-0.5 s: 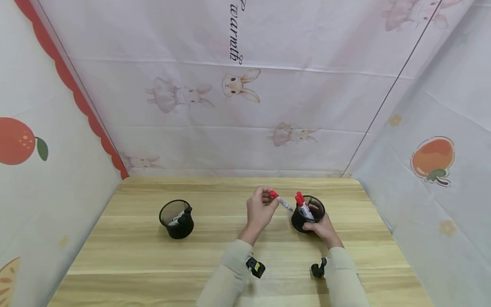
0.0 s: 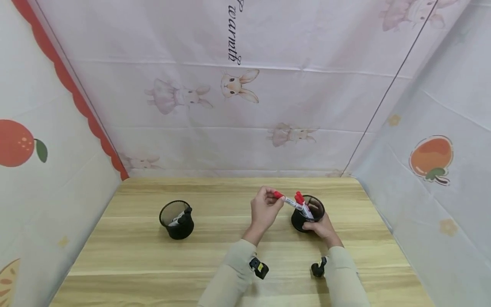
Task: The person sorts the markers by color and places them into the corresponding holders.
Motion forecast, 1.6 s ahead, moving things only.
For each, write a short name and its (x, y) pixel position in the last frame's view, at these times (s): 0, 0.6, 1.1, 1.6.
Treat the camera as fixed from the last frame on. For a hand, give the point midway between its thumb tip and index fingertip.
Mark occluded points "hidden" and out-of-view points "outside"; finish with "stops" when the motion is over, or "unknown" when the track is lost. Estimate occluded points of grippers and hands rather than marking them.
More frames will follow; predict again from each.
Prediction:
white marker with red cap: (289, 201) (299, 207) (303, 211) (305, 212)
left hand: (277, 195) (290, 199) (295, 207) (298, 208)

